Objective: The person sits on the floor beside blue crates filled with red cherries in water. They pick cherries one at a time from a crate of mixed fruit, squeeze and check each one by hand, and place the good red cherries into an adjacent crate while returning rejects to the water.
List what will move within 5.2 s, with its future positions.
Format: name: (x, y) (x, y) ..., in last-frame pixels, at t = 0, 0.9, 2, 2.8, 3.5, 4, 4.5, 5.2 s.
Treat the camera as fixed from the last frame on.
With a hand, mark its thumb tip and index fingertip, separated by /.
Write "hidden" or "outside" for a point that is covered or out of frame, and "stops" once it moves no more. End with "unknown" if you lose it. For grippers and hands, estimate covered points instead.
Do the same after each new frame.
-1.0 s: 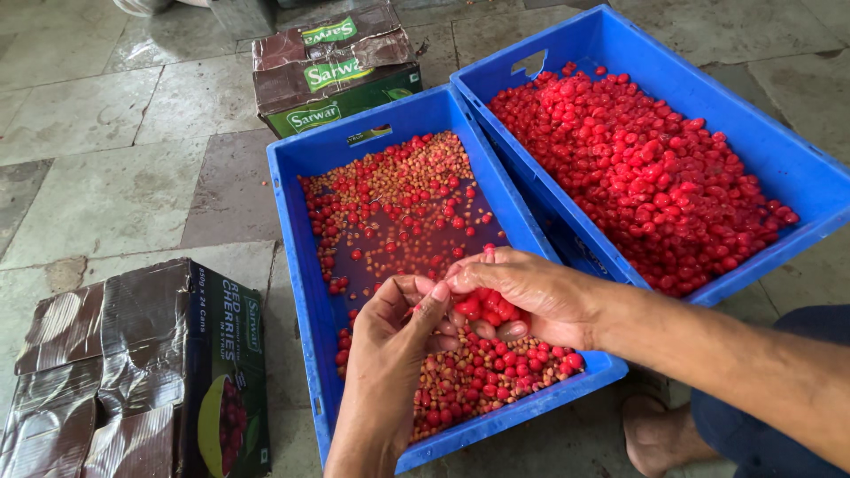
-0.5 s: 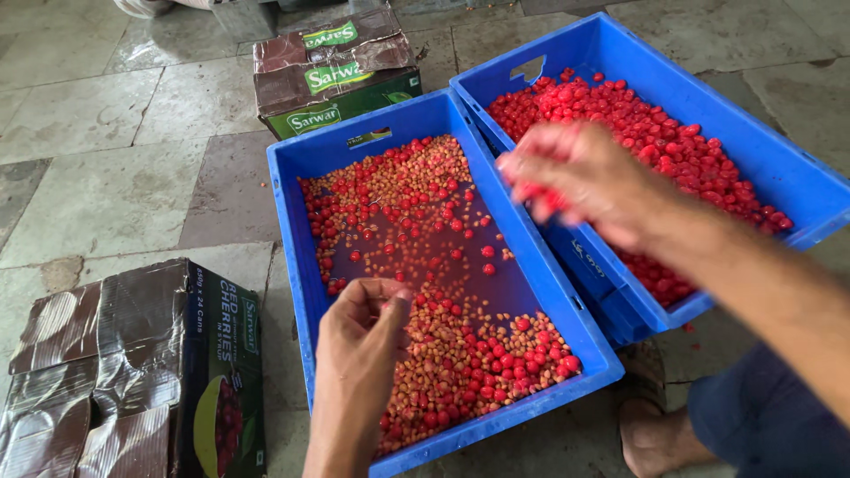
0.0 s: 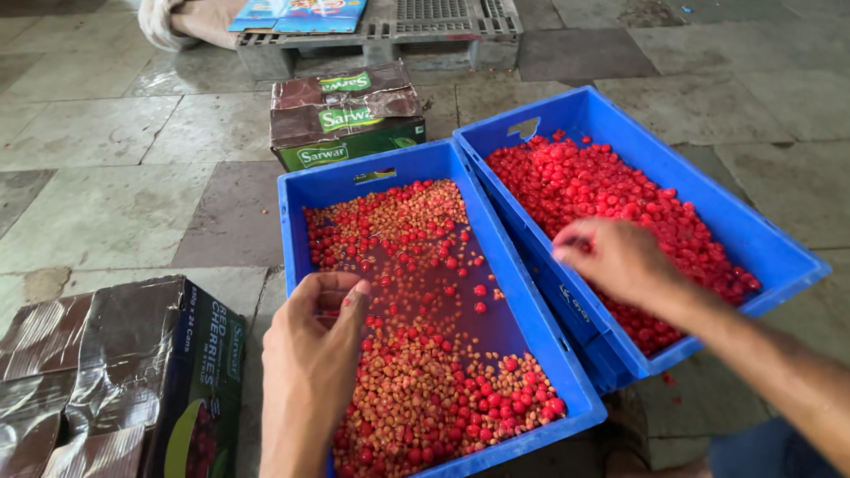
left hand: (362, 282)/(352, 288) (351, 269)/(337, 271) (352, 265)/(341, 273) (355, 274)/(344, 281) (367, 272)/(354, 280) (362, 271)/(351, 279) (375, 273)/(362, 282) (366, 283)/(357, 290)
right hand: (562, 258)/(566, 249) (511, 418)/(503, 414) (452, 376)/(440, 361) (389, 323)/(400, 289) (430, 359)/(430, 342) (418, 319)/(435, 283) (435, 332)/(426, 314) (357, 331)/(359, 304)

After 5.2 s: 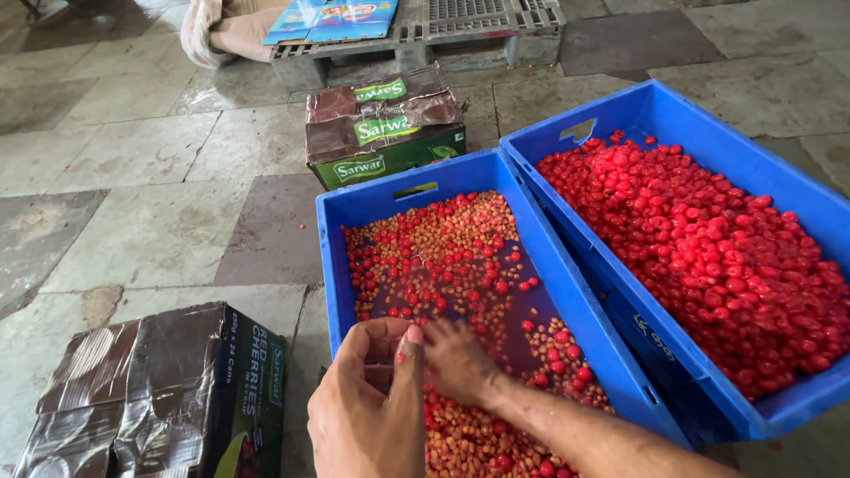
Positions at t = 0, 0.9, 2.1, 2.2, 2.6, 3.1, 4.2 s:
handful of red cherries: hidden hidden (484, 329) (464, 348) (470, 360) (490, 389) (479, 390)
left hand: (417, 326)/(406, 332) (441, 324)/(426, 325) (422, 323)/(464, 298) (414, 331)/(450, 301) (450, 323)/(464, 303) (506, 357)/(524, 359) (500, 354)/(515, 352)
right hand: (402, 361)/(403, 331) (454, 324)/(462, 303) (477, 273)/(469, 282) (454, 288)/(450, 294) (495, 293)/(508, 334) (538, 346)/(544, 381) (527, 332)/(530, 376)

